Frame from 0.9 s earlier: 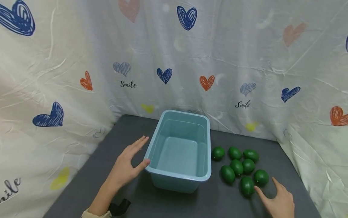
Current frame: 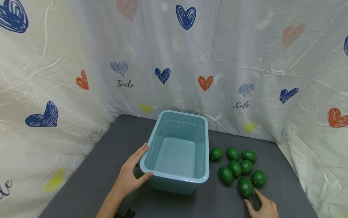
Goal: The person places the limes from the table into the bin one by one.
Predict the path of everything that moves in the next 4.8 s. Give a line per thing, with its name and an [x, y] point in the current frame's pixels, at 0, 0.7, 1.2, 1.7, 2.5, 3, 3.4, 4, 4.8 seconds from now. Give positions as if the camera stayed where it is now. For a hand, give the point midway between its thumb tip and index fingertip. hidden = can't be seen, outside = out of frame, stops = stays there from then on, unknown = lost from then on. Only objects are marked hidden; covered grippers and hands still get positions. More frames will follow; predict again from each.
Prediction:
green lime: [245, 187] [244, 185] [244, 185] [245, 184] [248, 178] [243, 171] [237, 162] [224, 152] [210, 143]
right hand: [238, 193] [232, 185] [232, 184] [234, 183] [236, 178] [232, 169] [226, 159] [213, 150] [200, 142]

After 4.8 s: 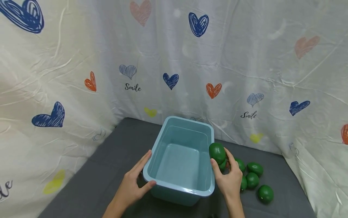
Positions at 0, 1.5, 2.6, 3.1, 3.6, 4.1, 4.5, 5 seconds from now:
green lime: [217, 153] [166, 178] stops
green lime: [230, 187] [230, 187] [230, 187] [231, 187] [230, 187] [233, 184] [235, 180] [237, 167]
right hand: [206, 151] [212, 154] [227, 178] [222, 183] [219, 184] [222, 183] [223, 178] [226, 165]

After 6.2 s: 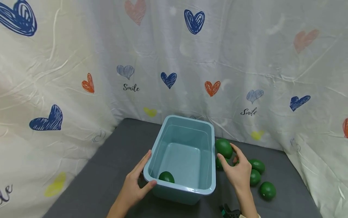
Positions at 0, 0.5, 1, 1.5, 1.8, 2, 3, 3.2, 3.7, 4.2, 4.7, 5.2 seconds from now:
green lime: [223, 148] [213, 145] [201, 148] [184, 148] stops
green lime: [239, 176] [239, 176] [239, 176] [239, 176] [239, 176] [239, 176] [238, 175] [238, 175] [235, 174] [236, 174] [238, 172] [240, 164]
right hand: [212, 147] [202, 144] [198, 143] [202, 145] [209, 148] [216, 151] [228, 169] [229, 171] [227, 174] [227, 174] [228, 172] [230, 163]

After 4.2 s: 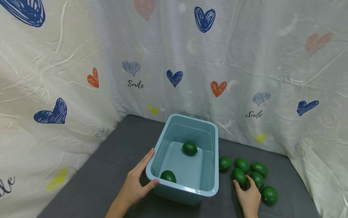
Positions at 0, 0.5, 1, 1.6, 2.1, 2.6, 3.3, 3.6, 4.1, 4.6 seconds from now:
green lime: [239, 176] [241, 174] [245, 167] [245, 158] [246, 155] [234, 152] [217, 149] [212, 147] [184, 168] [184, 168]
right hand: [229, 175] [230, 174] [233, 165] [233, 157] [234, 154] [222, 153] [206, 150] [201, 148] [201, 149] [212, 154]

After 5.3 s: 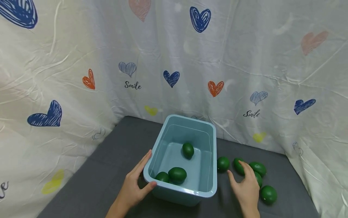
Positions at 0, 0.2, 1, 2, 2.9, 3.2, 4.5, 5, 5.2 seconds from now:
green lime: [239, 165] [239, 165] [239, 165] [239, 164] [242, 159] [241, 156] [216, 153] [211, 153] [171, 150]
right hand: [221, 164] [223, 165] [223, 165] [228, 162] [230, 156] [228, 152] [204, 151] [199, 150] [199, 150]

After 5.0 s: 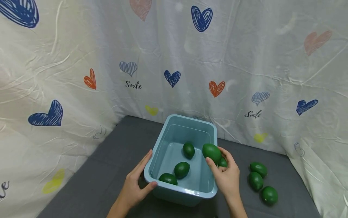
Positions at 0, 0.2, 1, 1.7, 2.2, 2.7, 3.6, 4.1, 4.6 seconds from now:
green lime: [212, 153] [171, 150] stops
right hand: [200, 151] [199, 151] [206, 154] [225, 163] [237, 170] [242, 178] [256, 189] [259, 194] [259, 194]

